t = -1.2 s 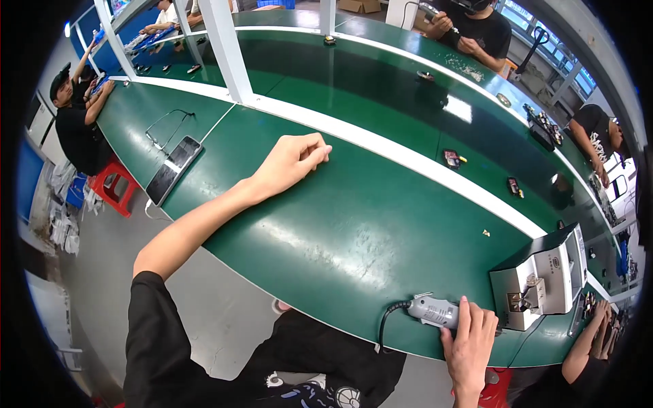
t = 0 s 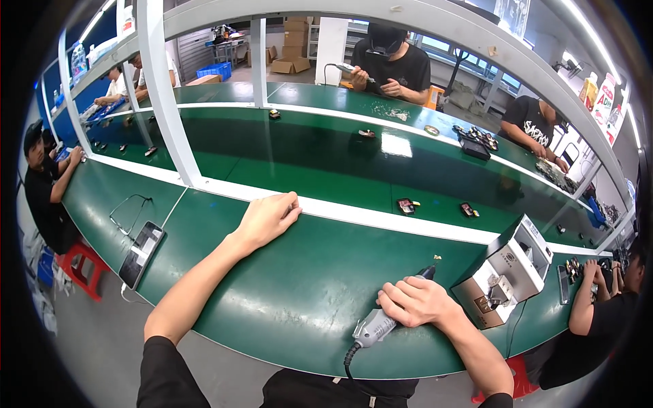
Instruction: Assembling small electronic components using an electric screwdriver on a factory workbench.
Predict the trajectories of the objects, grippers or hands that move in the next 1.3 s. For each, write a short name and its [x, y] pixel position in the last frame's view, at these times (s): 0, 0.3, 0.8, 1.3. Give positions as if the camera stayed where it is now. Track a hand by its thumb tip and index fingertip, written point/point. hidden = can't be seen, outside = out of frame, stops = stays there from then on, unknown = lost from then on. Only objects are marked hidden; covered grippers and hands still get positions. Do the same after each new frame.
left hand: [298, 210]/[290, 209] [299, 210]/[292, 208] [274, 203]/[266, 201] [278, 200]/[270, 199]
right hand: [389, 299]/[387, 295] [390, 301]/[388, 296] [387, 311]/[380, 308] [398, 308]/[396, 301]

